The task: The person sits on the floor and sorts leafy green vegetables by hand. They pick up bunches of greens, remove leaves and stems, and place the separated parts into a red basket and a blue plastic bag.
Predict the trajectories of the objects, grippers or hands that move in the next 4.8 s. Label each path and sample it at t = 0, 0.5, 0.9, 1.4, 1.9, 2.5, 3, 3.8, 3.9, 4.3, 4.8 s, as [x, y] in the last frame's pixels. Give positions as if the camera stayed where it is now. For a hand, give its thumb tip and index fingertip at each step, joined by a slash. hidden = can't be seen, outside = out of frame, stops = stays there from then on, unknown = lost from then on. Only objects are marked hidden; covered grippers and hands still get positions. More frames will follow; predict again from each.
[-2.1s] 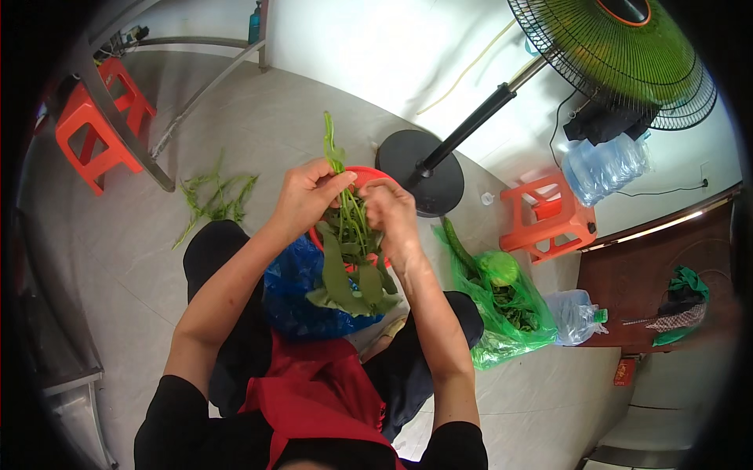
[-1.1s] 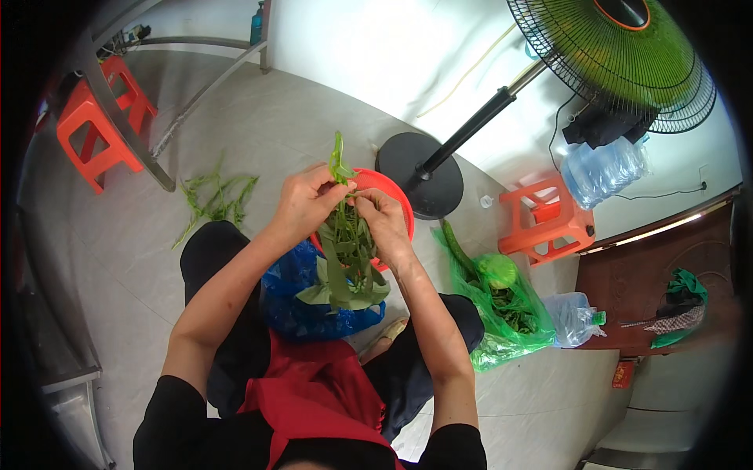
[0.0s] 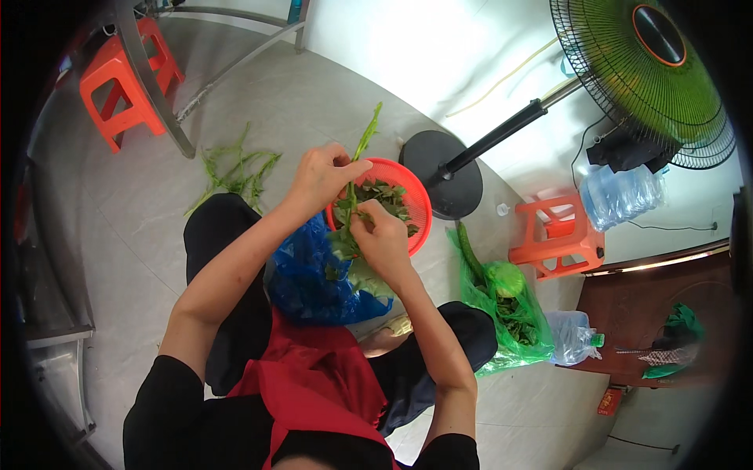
long leafy green vine: [353, 200] [367, 199] [363, 201] [333, 195] [350, 201] [335, 182] [352, 179] [364, 186] [361, 183] [322, 161] [360, 170]
left hand: [366, 167]/[350, 175] [377, 196]/[378, 194] [371, 195]/[372, 193] [334, 162]/[336, 168] [359, 184]/[359, 187] [333, 145]/[333, 154] [354, 152]/[352, 159] [376, 183]/[377, 179] [372, 178]/[372, 174] [328, 148]/[328, 145] [366, 156]/[367, 156]
right hand: [355, 216]/[358, 212] [379, 213]/[372, 211] [421, 193]/[416, 187] [457, 192]/[450, 189] [354, 217]/[343, 220] [485, 185]/[476, 181] [372, 199]/[371, 193] [394, 192]/[388, 191] [418, 188]/[413, 186] [502, 199]/[497, 197] [373, 212]/[372, 204]

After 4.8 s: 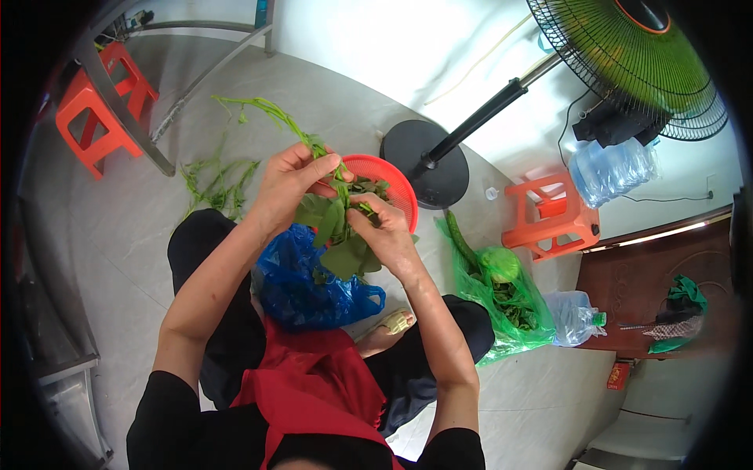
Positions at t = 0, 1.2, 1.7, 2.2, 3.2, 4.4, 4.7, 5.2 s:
long leafy green vine: [332, 174] [316, 156] [307, 156] [238, 136] hidden hidden hidden hidden
leafy green vine with forked stem: hidden hidden hidden hidden hidden [376, 213] [372, 196] [369, 211]
blue plastic bag: [313, 286] [313, 286] [313, 286] [313, 286] [300, 276] [312, 287] stops
left hand: [335, 159]/[337, 158] [326, 155]/[327, 154] [343, 165]/[345, 164] [258, 146]/[263, 152] [261, 308]/[264, 304] [372, 207]/[372, 197] [366, 192]/[367, 183] [363, 208]/[367, 203]
right hand: [350, 215]/[349, 207] [391, 193]/[382, 189] [365, 201]/[363, 195] [393, 182]/[390, 180] [349, 278]/[350, 277] [429, 188]/[415, 184] [400, 197]/[388, 191] [451, 179]/[442, 173]

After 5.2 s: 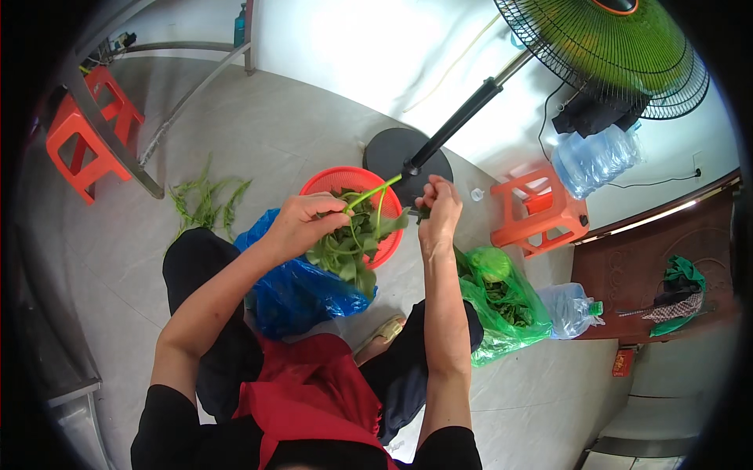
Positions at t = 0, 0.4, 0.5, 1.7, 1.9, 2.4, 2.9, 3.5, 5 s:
leafy green vine with forked stem: [348, 221] [321, 234] [320, 235] [334, 219] [325, 215] [311, 216] [299, 214] [295, 225] [326, 218]
left hand: [342, 218]/[346, 213] [328, 220]/[336, 221] [328, 220]/[335, 222] [337, 202]/[340, 202] [327, 188]/[330, 189] [318, 184]/[322, 187] [303, 176]/[307, 181] [300, 189]/[306, 193] [327, 190]/[328, 189]
right hand: [427, 183]/[419, 177] [344, 216]/[332, 215] [346, 215]/[334, 214] [366, 213]/[356, 216] [420, 203]/[412, 205] [348, 241]/[339, 227] [377, 210]/[369, 212] [352, 210]/[345, 212] [336, 225]/[338, 220]

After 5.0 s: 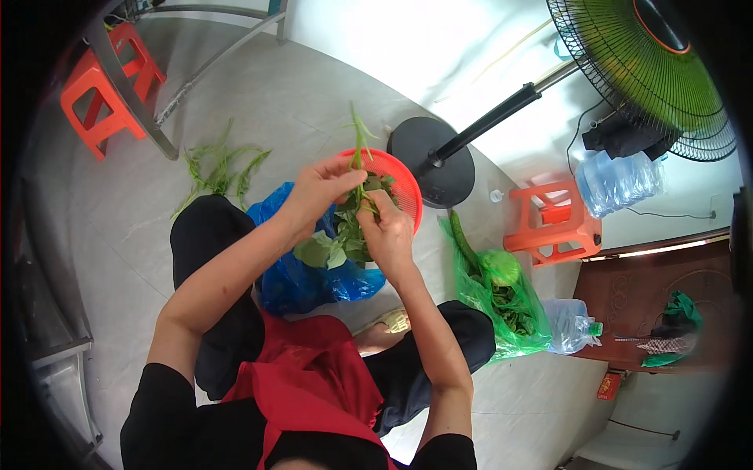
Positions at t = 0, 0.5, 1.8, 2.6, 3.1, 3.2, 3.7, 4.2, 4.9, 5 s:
leafy green vine with forked stem: [353, 200] [342, 189] [331, 195] [328, 198] [333, 192] [338, 193] [332, 186] [325, 178] [270, 173] [235, 174]
left hand: [359, 171]/[360, 170] [352, 174]/[353, 177] [331, 173]/[341, 176] [320, 158]/[327, 164] [334, 174]/[338, 174] [344, 192]/[349, 188] [336, 180]/[339, 177] [329, 164]/[325, 170] [290, 176]/[287, 184] [258, 186]/[255, 191]
right hand: [362, 208]/[365, 204] [398, 193]/[390, 194] [346, 229]/[343, 225] [362, 211]/[354, 216] [357, 223]/[348, 227] [363, 217]/[355, 222] [357, 226]/[351, 231] [353, 211]/[356, 207] [374, 211]/[364, 213] [400, 208]/[390, 210]

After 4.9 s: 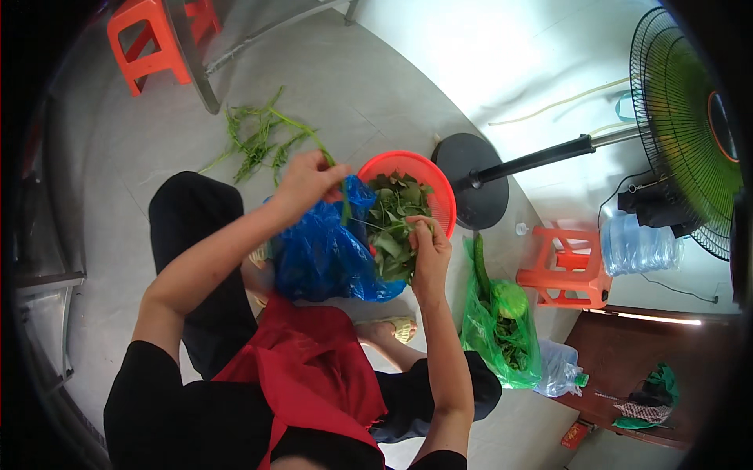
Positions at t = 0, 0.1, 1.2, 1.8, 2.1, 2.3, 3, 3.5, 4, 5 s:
leafy green vine with forked stem: [326, 159] [285, 148] hidden hidden hidden hidden hidden hidden hidden hidden
blue plastic bag: [327, 249] [327, 249] [309, 251] [307, 247] [307, 254] [305, 254] [289, 229] [398, 134] [389, 83] [433, 97]
large bunch of leafy greens: hidden hidden [332, 273] [332, 273] [332, 273] [332, 277] [484, 298] [415, 331] [428, 328] [494, 248]
left hand: [348, 168]/[340, 175] [307, 167]/[302, 171] [294, 301]/[296, 295] [296, 270]/[314, 251] [275, 266]/[305, 237] [271, 263]/[295, 234] [278, 217]/[282, 215] [378, 125]/[389, 122] [396, 60]/[400, 52] [416, 261]/[440, 233]
right hand: [422, 225]/[411, 224] [444, 227]/[434, 227] [345, 259]/[341, 259] [347, 269]/[351, 248] [350, 281]/[349, 269] [352, 281]/[352, 272] [476, 312]/[480, 299] [396, 331]/[401, 322] [401, 344]/[403, 334] [428, 269]/[426, 245]

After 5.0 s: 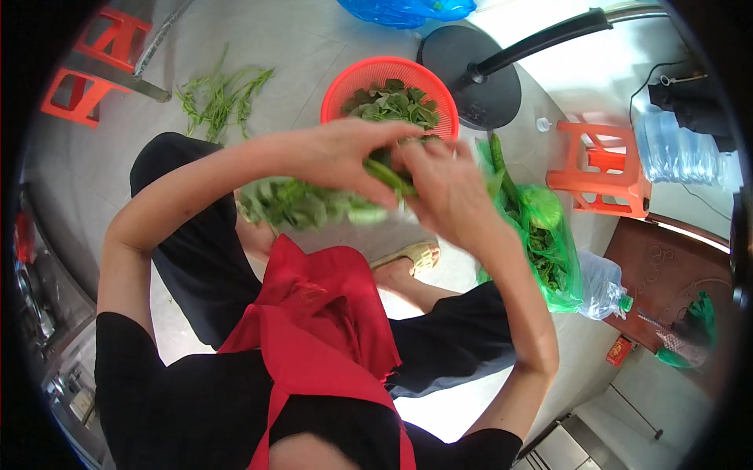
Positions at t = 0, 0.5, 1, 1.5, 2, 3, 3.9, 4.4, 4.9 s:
large bunch of leafy greens: [335, 194] [218, 87] [135, 88] [143, 65] [233, 87] [271, 108] [201, 85] [167, 105] [164, 111]
left hand: [388, 188]/[418, 141] [197, 16]/[213, 7] unknown
right hand: [414, 192]/[399, 163] [386, 146]/[392, 144] [363, 218]/[373, 206] [253, 90]/[250, 88] [323, 22]/[331, 21] [410, 49]/[393, 48] [356, 154]/[356, 153] [328, 199]/[325, 191] [408, 109]/[411, 106]

